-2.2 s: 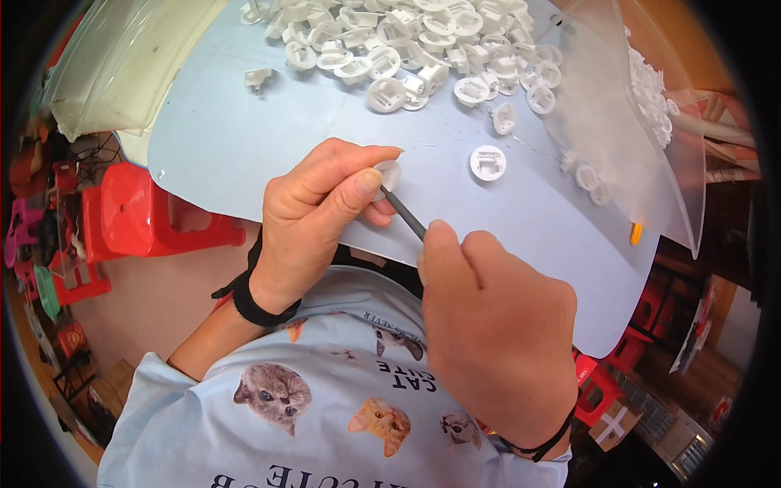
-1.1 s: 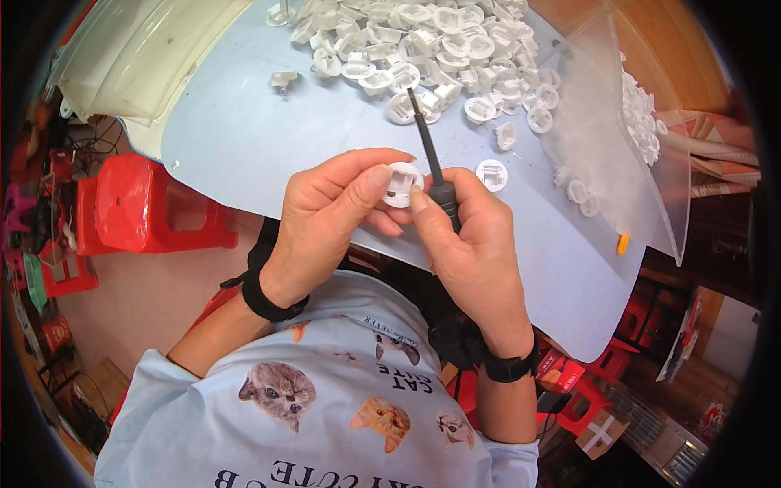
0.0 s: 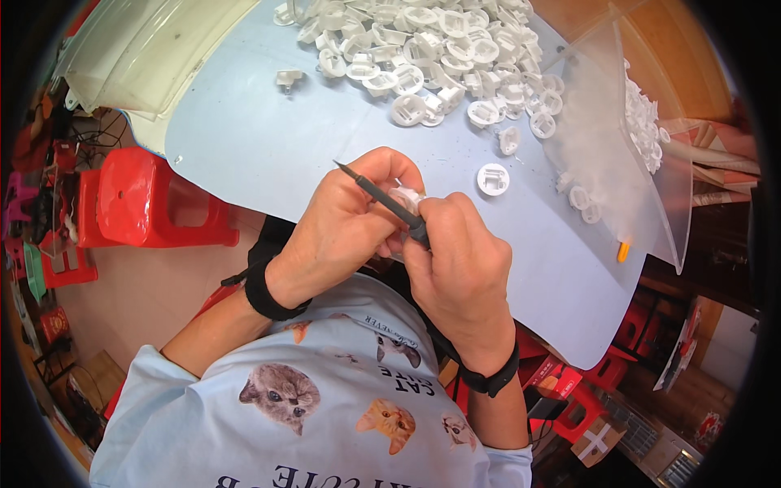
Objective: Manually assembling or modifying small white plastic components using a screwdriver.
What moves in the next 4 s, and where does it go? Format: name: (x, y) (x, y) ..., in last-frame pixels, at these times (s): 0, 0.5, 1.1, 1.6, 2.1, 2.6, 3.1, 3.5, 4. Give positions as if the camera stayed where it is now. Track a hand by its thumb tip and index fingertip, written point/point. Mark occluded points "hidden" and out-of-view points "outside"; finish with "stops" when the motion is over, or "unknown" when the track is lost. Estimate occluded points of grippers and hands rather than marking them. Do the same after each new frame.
dark gray screwdriver: (404, 215) (436, 196) (459, 185) (456, 187) (454, 184) (560, 221) (549, 188) (486, 173) (497, 195)
round white plastic component: (405, 200) (412, 201) (414, 200) (416, 202) (412, 195) (511, 210) hidden hidden hidden
round white plastic component: (493, 179) (493, 179) (493, 179) (493, 179) (493, 179) (493, 179) (493, 179) (470, 182) (428, 191)
left hand: (407, 204)/(420, 194) (392, 202)/(418, 182) (392, 182)/(417, 189) (393, 188)/(420, 181) (391, 187)/(417, 176) (397, 202)/(422, 187) (408, 209)/(429, 197) (400, 201)/(413, 169) (403, 198)/(427, 177)
right hand: (410, 230)/(427, 218) (428, 219)/(438, 202) (435, 206)/(434, 207) (433, 206)/(434, 207) (429, 205)/(432, 200) (541, 215)/(543, 209) (539, 189)/(547, 194) (481, 186)/(493, 191) (446, 193)/(440, 208)

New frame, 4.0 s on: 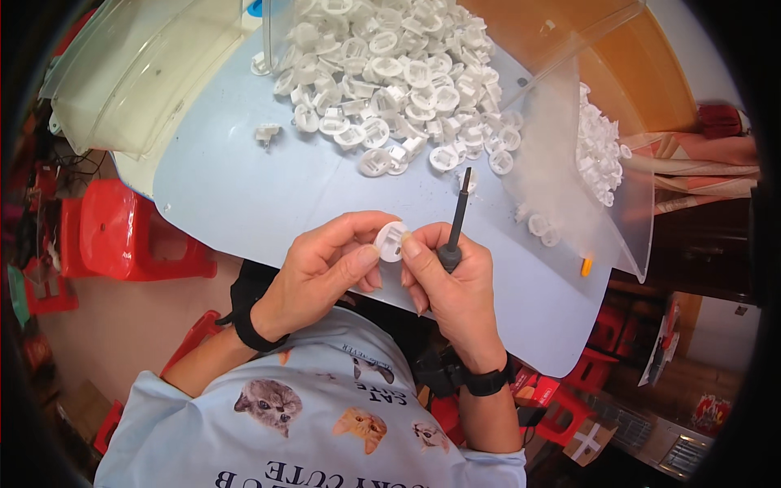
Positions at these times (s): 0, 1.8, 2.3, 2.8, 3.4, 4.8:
dark gray screwdriver: (454, 238) (438, 245) (435, 242) (428, 239) (412, 249) (379, 287)
round white plastic component: (392, 242) (385, 238) (385, 238) (382, 240) (375, 236) (370, 246)
right hand: (409, 240)/(404, 252) (397, 254)/(396, 254) (394, 251)/(395, 255) (389, 250)/(389, 254) (389, 259)/(395, 251) (376, 271)/(386, 271)

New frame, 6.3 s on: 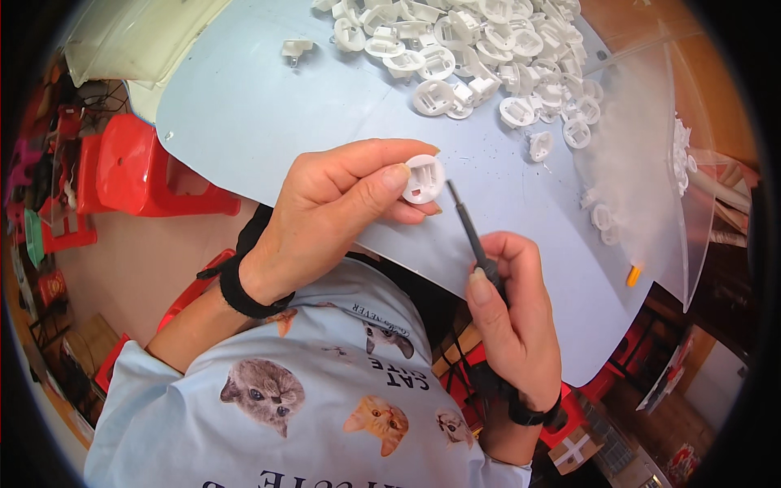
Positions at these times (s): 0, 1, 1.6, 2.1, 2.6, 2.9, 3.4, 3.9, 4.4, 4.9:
dark gray screwdriver: (478, 251) (477, 253) (467, 254) (457, 248) (449, 251) (459, 263) (460, 258) (448, 251) (458, 259) (493, 265)
round white plastic component: (422, 178) (422, 170) (419, 171) (415, 170) (410, 176) (406, 167) (405, 168) (403, 169) (402, 164) (399, 162)
left hand: (405, 170)/(431, 152) (405, 165)/(429, 145) (400, 163)/(428, 147) (402, 160)/(426, 149) (393, 165)/(421, 152) (387, 158)/(415, 142) (381, 152)/(415, 138) (381, 149)/(412, 136) (377, 142)/(407, 131) (373, 134)/(409, 126)
right hand: (467, 280)/(485, 248) (477, 274)/(488, 258) (465, 281)/(473, 251) (461, 283)/(467, 248) (448, 280)/(454, 266) (459, 287)/(464, 269) (462, 284)/(470, 272) (453, 283)/(457, 261) (462, 286)/(469, 272) (493, 289)/(503, 269)

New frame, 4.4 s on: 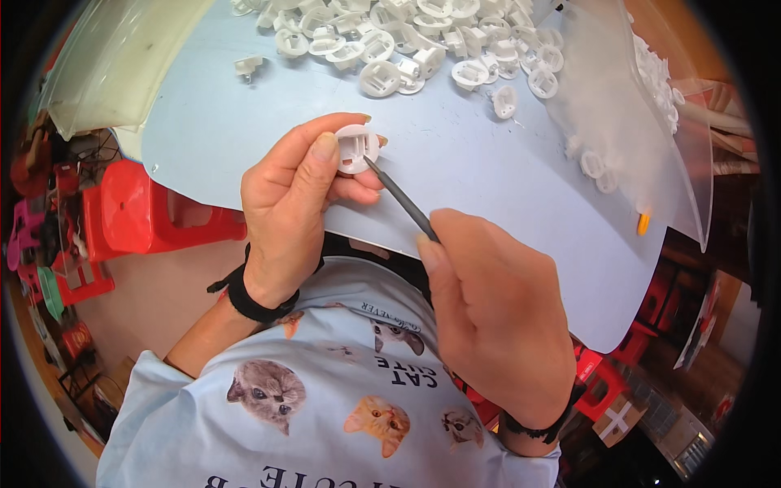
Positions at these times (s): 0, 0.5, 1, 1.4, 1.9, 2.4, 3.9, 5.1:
dark gray screwdriver: (428, 229) (465, 229) (458, 231) (435, 212) (419, 207) (414, 201) (376, 206) (412, 149)
round white plastic component: (356, 149) (353, 148) (358, 149) (364, 153) (368, 154) (372, 160) (379, 155) (366, 157)
left hand: (324, 134)/(358, 118) (319, 127)/(358, 113) (326, 130)/(361, 114) (334, 134)/(368, 116) (342, 140)/(370, 119) (350, 145)/(373, 124) (368, 160)/(385, 139) (328, 139)/(363, 109)
right hand: (437, 256)/(442, 241) (471, 254)/(477, 231) (481, 259)/(471, 221) (473, 258)/(453, 210) (471, 266)/(442, 214) (470, 253)/(439, 209) (402, 282)/(396, 230) (380, 173)/(398, 170)

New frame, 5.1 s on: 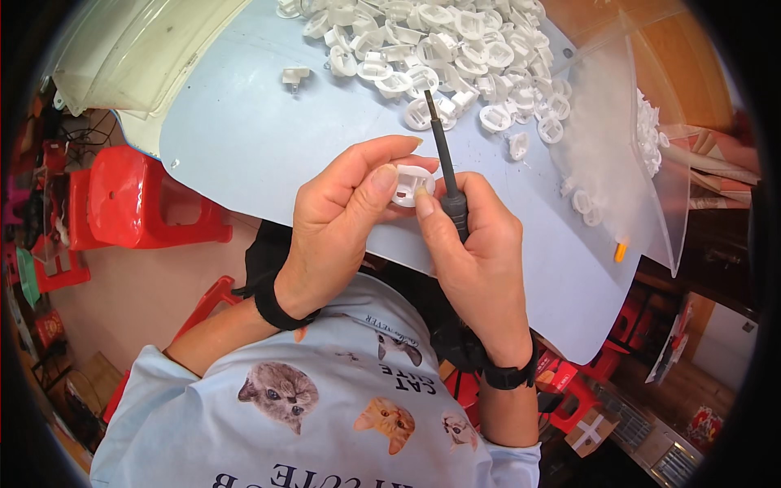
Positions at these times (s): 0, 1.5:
dark gray screwdriver: (450, 183) (469, 236)
left hand: (388, 166)/(410, 140) (398, 173)/(420, 160)
right hand: (422, 201)/(433, 199) (514, 285)/(494, 242)

